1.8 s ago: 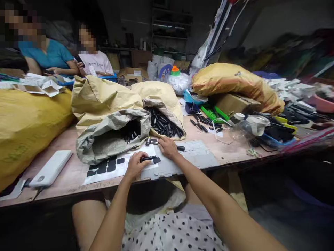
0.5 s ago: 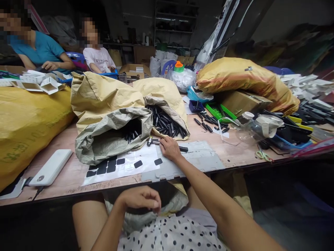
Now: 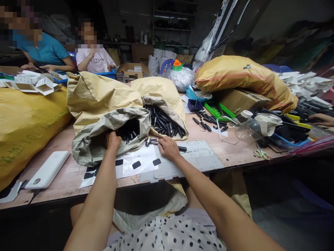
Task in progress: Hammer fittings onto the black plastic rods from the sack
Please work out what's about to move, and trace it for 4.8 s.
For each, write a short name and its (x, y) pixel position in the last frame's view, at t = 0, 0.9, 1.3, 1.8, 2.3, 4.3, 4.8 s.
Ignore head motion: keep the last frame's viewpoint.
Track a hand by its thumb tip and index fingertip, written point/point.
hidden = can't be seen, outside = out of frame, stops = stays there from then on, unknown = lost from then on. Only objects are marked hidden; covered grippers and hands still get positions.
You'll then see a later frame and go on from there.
small metal hammer with black grip: (164, 145) (165, 146) (167, 146) (168, 162) (163, 163) (166, 146) (167, 147)
left hand: (118, 138)/(120, 133) (147, 160)/(147, 157) stops
right hand: (158, 145)/(157, 143) (158, 144)/(156, 142) (161, 145)/(158, 143) (165, 161)/(157, 155) (160, 162)/(153, 157) (160, 145)/(159, 143) (160, 145)/(159, 143)

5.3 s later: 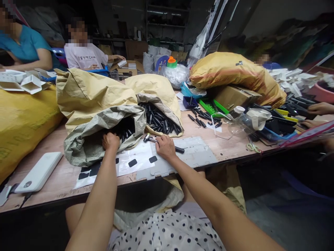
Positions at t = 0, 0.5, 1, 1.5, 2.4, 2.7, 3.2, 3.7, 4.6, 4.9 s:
small metal hammer with black grip: (163, 144) (163, 143) (165, 156) (165, 160) (160, 161) (167, 146) stops
black plastic rod: hidden (144, 155) (146, 156) (145, 155) (146, 156) (147, 156) (161, 205) hidden hidden hidden
left hand: (114, 134)/(115, 134) (141, 156)/(144, 154) (144, 157)/(145, 154) (143, 159)/(145, 155) (144, 158)/(146, 156) (144, 159)/(146, 156) (158, 207)/(158, 202) (154, 185)/(152, 187) (119, 137)/(119, 138) (128, 146)/(127, 143)
right hand: (157, 143)/(155, 141) (157, 142)/(156, 141) (160, 153)/(156, 153) (161, 158)/(156, 157) (156, 158)/(151, 157) (161, 143)/(159, 142) (159, 144)/(157, 143) stops

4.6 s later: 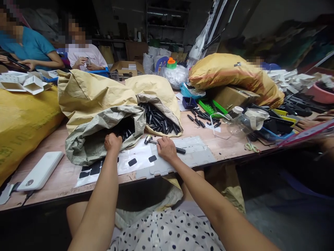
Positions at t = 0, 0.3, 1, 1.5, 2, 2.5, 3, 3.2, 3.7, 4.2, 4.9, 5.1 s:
small metal hammer with black grip: (164, 145) (164, 145) (164, 152) (162, 159) (165, 147) (163, 145) stops
black plastic rod: hidden (126, 144) (144, 156) (145, 155) (146, 157) (145, 157) (154, 202) hidden hidden hidden hidden hidden
left hand: (119, 137)/(119, 138) (128, 146)/(127, 143) (143, 158)/(144, 155) (144, 158)/(145, 155) (145, 158)/(146, 155) (144, 158)/(145, 156) (150, 201)/(150, 201) (151, 191)/(145, 198) (150, 177)/(153, 176) (121, 135)/(124, 130) (143, 158)/(147, 155) (141, 158)/(142, 154)
right hand: (158, 144)/(157, 143) (157, 144)/(157, 143) (158, 149)/(154, 146) (158, 158)/(151, 153) (159, 145)/(154, 143) (157, 143)/(154, 142) stops

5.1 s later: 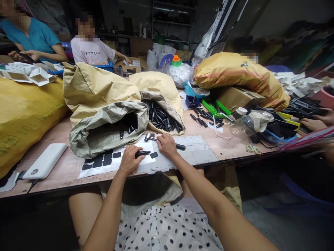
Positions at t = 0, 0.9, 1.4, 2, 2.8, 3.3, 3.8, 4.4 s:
small metal hammer with black grip: (164, 142) (162, 157) (163, 146) (165, 140) (164, 140) (164, 141) (164, 141) (167, 142)
black plastic rod: (122, 133) (122, 133) (122, 133) (122, 133) (122, 133) (122, 133) (128, 134) (145, 152)
right hand: (157, 141)/(156, 140) (158, 156)/(152, 150) (158, 144)/(153, 140) (158, 139)/(156, 138) (158, 140)/(156, 138) (158, 140)/(156, 138) (157, 139)/(155, 138) (159, 141)/(153, 136)

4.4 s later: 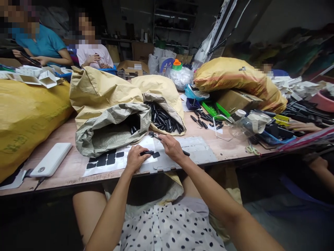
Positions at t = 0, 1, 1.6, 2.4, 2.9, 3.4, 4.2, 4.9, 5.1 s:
small metal hammer with black grip: (168, 143) (165, 153) (166, 144) (166, 143) (166, 144) (165, 144) (169, 145) (166, 156) (161, 158)
black plastic rod: hidden hidden hidden hidden hidden (129, 132) (148, 152) stops
right hand: (160, 142)/(155, 138) (160, 151)/(154, 147) (159, 142)/(157, 140) (159, 143)/(157, 141) (159, 143)/(157, 141) (159, 143)/(157, 141) (164, 143)/(159, 140) (161, 156)/(154, 149) (158, 157)/(150, 151)

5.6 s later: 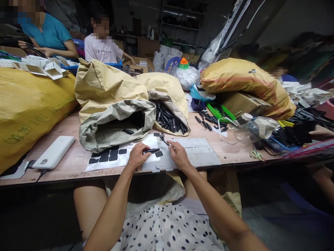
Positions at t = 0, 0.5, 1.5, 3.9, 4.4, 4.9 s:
small metal hammer with black grip: (172, 149) (166, 158) (174, 147) stops
right hand: (169, 146)/(164, 141) (162, 156)/(156, 151) (170, 147)/(165, 140) (169, 145)/(163, 140) stops

